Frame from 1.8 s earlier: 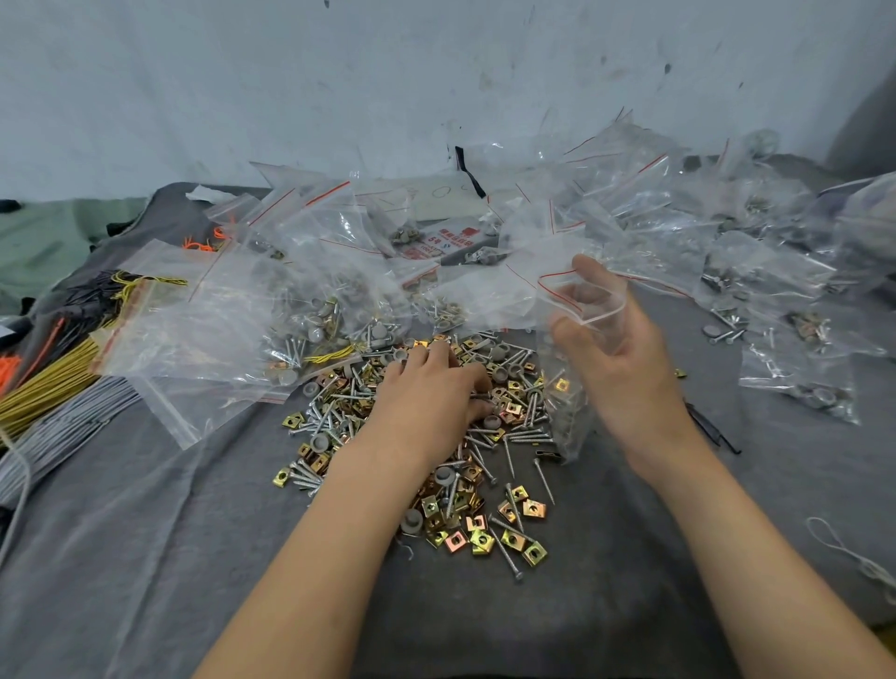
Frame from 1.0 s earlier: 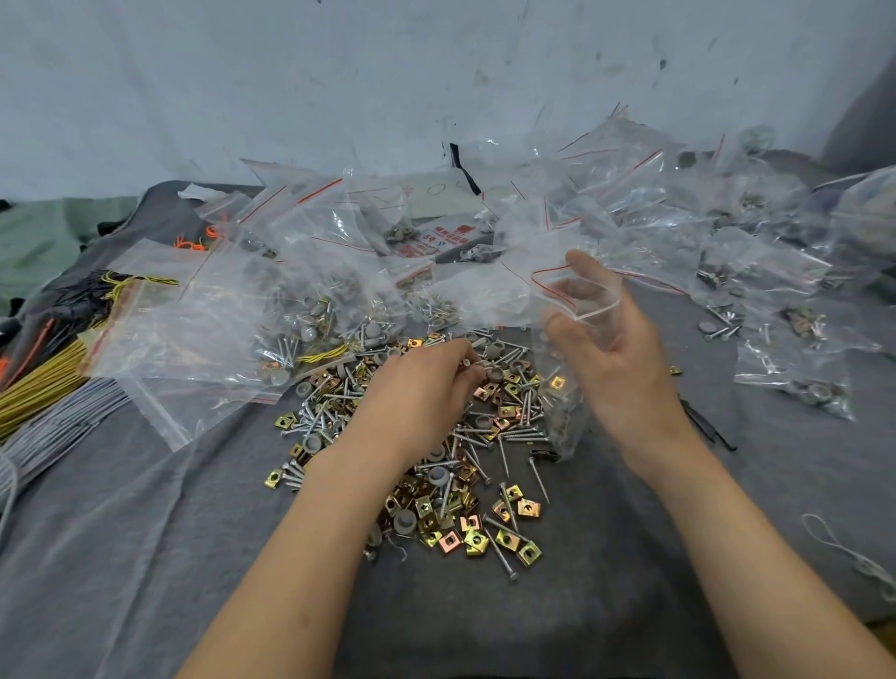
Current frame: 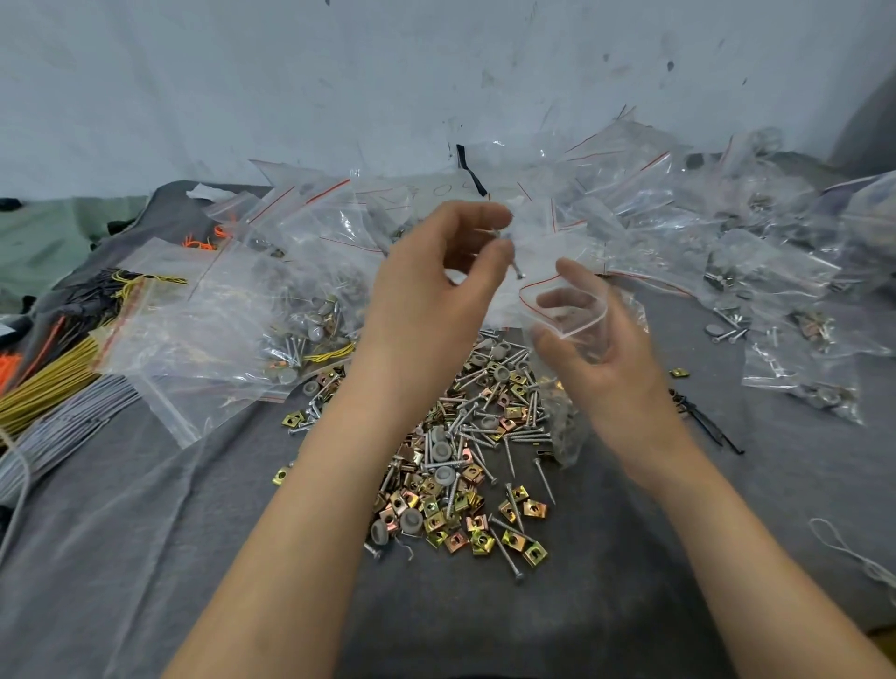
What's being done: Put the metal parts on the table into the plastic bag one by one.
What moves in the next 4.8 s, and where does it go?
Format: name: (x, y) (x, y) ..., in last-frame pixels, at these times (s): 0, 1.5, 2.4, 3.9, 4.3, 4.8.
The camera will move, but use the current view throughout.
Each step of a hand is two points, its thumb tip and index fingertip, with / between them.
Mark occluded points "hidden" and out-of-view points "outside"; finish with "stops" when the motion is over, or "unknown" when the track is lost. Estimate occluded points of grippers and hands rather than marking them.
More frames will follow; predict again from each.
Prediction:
clear zip bag with red seal: (563, 361) (579, 357) (553, 366) (583, 358) (585, 356) (596, 353)
left hand: (506, 237)/(513, 218) (500, 409)/(485, 400) (510, 244)/(517, 236) (475, 400)/(483, 390) (470, 398)/(485, 393) (454, 396)/(484, 388)
right hand: (534, 324)/(555, 258) (560, 316)/(574, 252) (517, 337)/(537, 268) (563, 315)/(578, 262) (565, 311)/(578, 255) (582, 306)/(596, 246)

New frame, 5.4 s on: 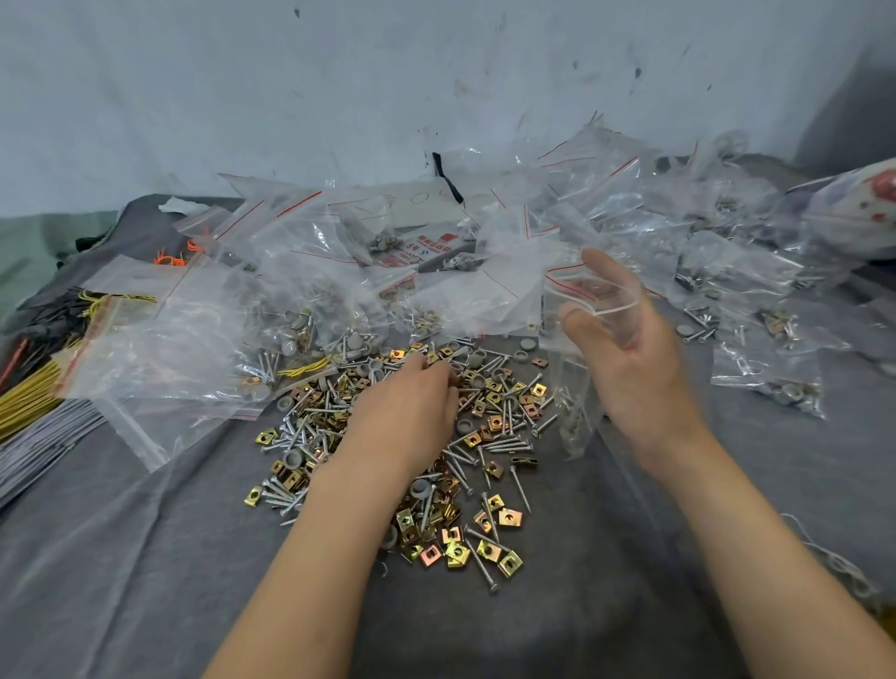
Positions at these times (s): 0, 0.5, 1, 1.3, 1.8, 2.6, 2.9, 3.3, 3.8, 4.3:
clear zip bag with red seal: (581, 356) (592, 351) (579, 352) (559, 359) (540, 364) (572, 349) (573, 351) (573, 353) (559, 358) (555, 361)
brass square clip nut: hidden hidden hidden hidden hidden hidden hidden hidden (434, 321) (430, 279)
left hand: (456, 378)/(451, 375) (464, 382)/(463, 366) (467, 384)/(439, 401) (452, 344)/(437, 371) (531, 264)/(534, 270) (484, 402)/(476, 383) (460, 390)/(448, 379) (434, 363)/(428, 363) (433, 329)/(453, 318) (425, 293)/(437, 276)
right hand: (561, 306)/(579, 253) (574, 306)/(589, 253) (558, 309)/(572, 250) (530, 322)/(546, 258) (492, 333)/(512, 262) (556, 302)/(573, 244) (555, 306)/(573, 246) (553, 310)/(571, 248) (534, 320)/(551, 256) (529, 321)/(546, 257)

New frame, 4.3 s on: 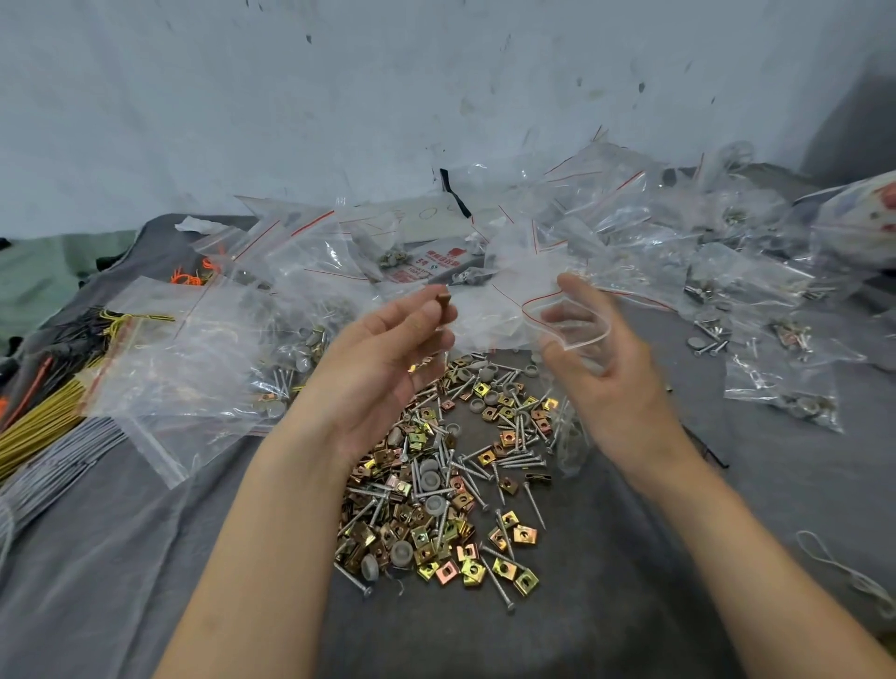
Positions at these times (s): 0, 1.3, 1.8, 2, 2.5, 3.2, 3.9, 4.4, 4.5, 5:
clear zip bag with red seal: (567, 378) (589, 371) (581, 370) (575, 369) (579, 368) (566, 396) (571, 393) (558, 404) stops
left hand: (438, 313)/(449, 295) (498, 416)/(500, 391) (482, 387)/(490, 365) (482, 387)/(476, 378) (476, 393)/(476, 383) (505, 344)/(520, 328) (491, 335)/(505, 316) (549, 335)/(569, 328) (554, 334)/(569, 315) (512, 336)/(526, 331)
right hand: (541, 339)/(556, 275) (568, 328)/(584, 264) (561, 328)/(578, 266) (557, 326)/(573, 265) (560, 326)/(576, 264) (522, 357)/(525, 309) (544, 322)/(541, 320) (520, 372)/(519, 330) (522, 372)/(522, 337) (521, 352)/(523, 333)

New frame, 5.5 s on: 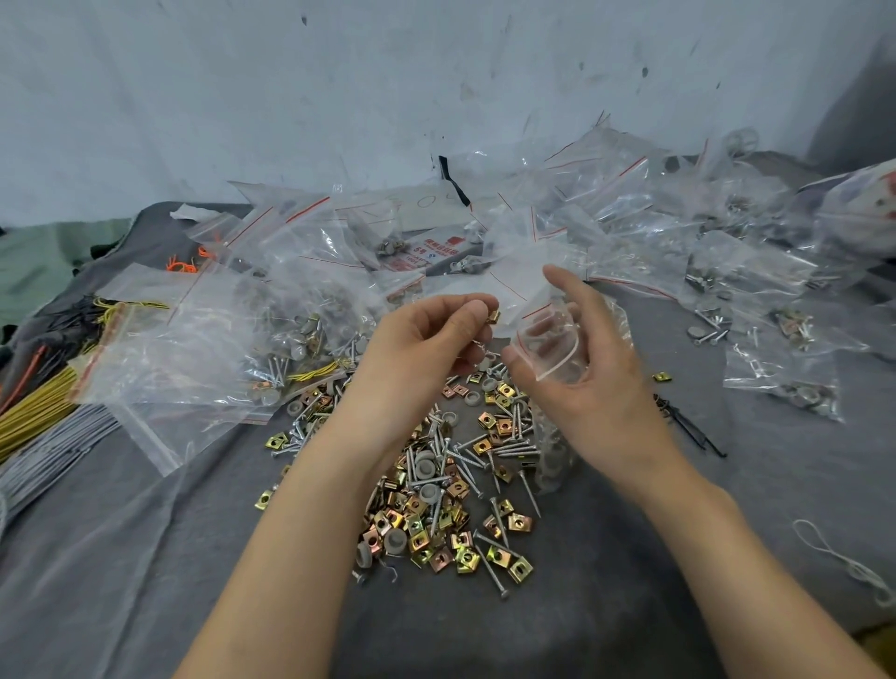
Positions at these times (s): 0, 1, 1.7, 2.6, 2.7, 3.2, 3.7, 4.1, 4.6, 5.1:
clear zip bag with red seal: (547, 388) (543, 380) (548, 381) (599, 367) (601, 367) (598, 367) (601, 367) (597, 371) (549, 377) (563, 378)
left hand: (479, 308)/(500, 307) (530, 303)/(553, 287) (538, 296)/(554, 274) (485, 413)/(488, 399) (489, 415)/(494, 402) (475, 407)/(483, 400) (508, 431)/(504, 422) (495, 355)/(506, 349) (475, 315)/(502, 294) (565, 314)/(568, 299)
right hand: (505, 357)/(539, 271) (497, 379)/(528, 278) (503, 365)/(537, 274) (577, 317)/(612, 248) (578, 320)/(611, 248) (567, 319)/(603, 254) (573, 319)/(607, 252) (570, 325)/(602, 253) (508, 363)/(539, 274) (514, 367)/(552, 270)

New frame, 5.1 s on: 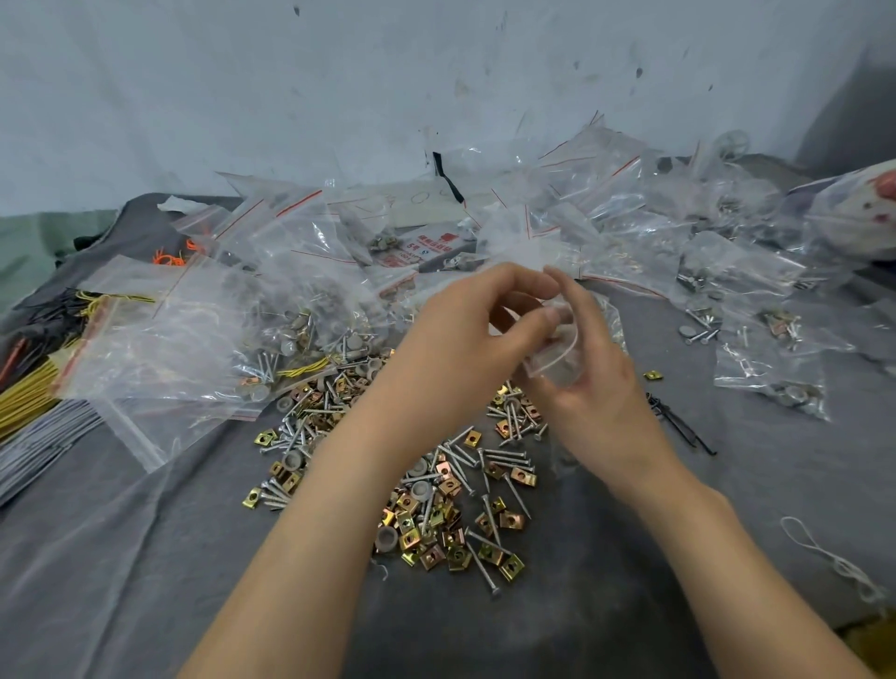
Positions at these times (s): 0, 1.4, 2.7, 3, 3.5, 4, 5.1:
clear zip bag with red seal: (556, 375) (628, 361) (580, 365) (573, 365) (594, 369) (607, 363) (626, 362)
brass square clip nut: hidden hidden (499, 280) (564, 287) hidden hidden hidden
left hand: (559, 310)/(562, 296) (517, 376)/(502, 364) (484, 278)/(506, 256) (549, 277)/(568, 254) (501, 296)/(506, 281) (525, 411)/(526, 390) (514, 400)/(522, 389)
right hand: (508, 364)/(546, 266) (599, 308)/(647, 241) (542, 340)/(578, 253) (534, 339)/(576, 252) (570, 310)/(605, 244) (585, 302)/(622, 237) (604, 297)/(641, 234)

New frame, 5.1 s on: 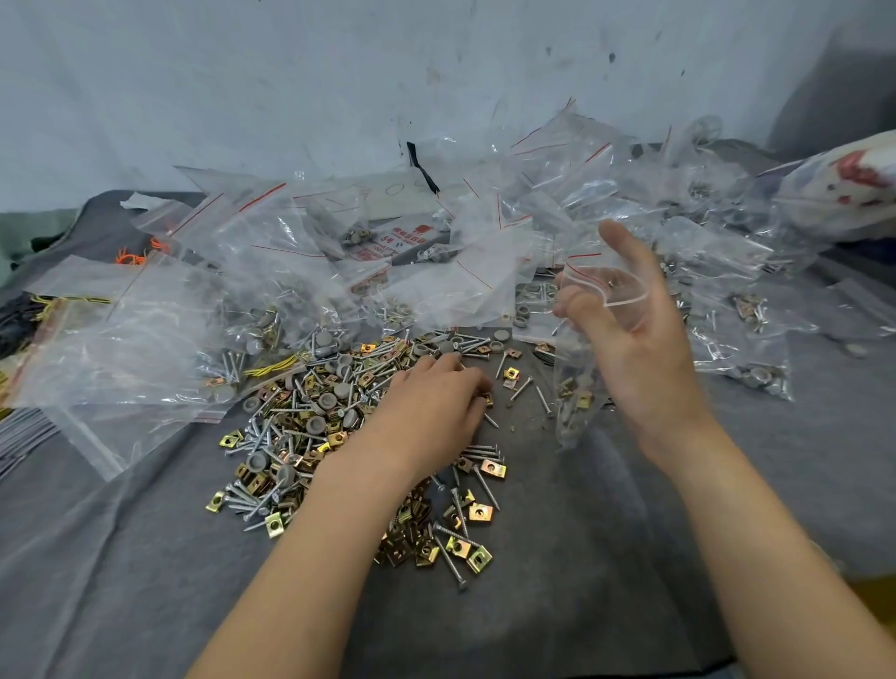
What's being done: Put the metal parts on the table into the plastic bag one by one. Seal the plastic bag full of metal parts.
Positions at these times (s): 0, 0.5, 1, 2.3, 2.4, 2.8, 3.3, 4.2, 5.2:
clear zip bag with red seal: (589, 350) (583, 350) (559, 356) (543, 362) (549, 354) (496, 319) (487, 323) (479, 364) (476, 363)
left hand: (484, 391)/(494, 380) (490, 399)/(490, 394) (459, 297)/(480, 287) (501, 333)/(515, 324) (504, 350)/(523, 345) (481, 335)/(467, 349) (461, 317)/(440, 340) (428, 307)/(435, 323) (425, 299)/(437, 319)
right hand: (566, 284)/(601, 219) (557, 289)/(594, 220) (524, 301)/(553, 231) (515, 293)/(516, 227) (530, 284)/(518, 220) (495, 290)/(500, 272) (511, 287)/(491, 289) (497, 309)/(482, 309) (512, 289)/(488, 291)

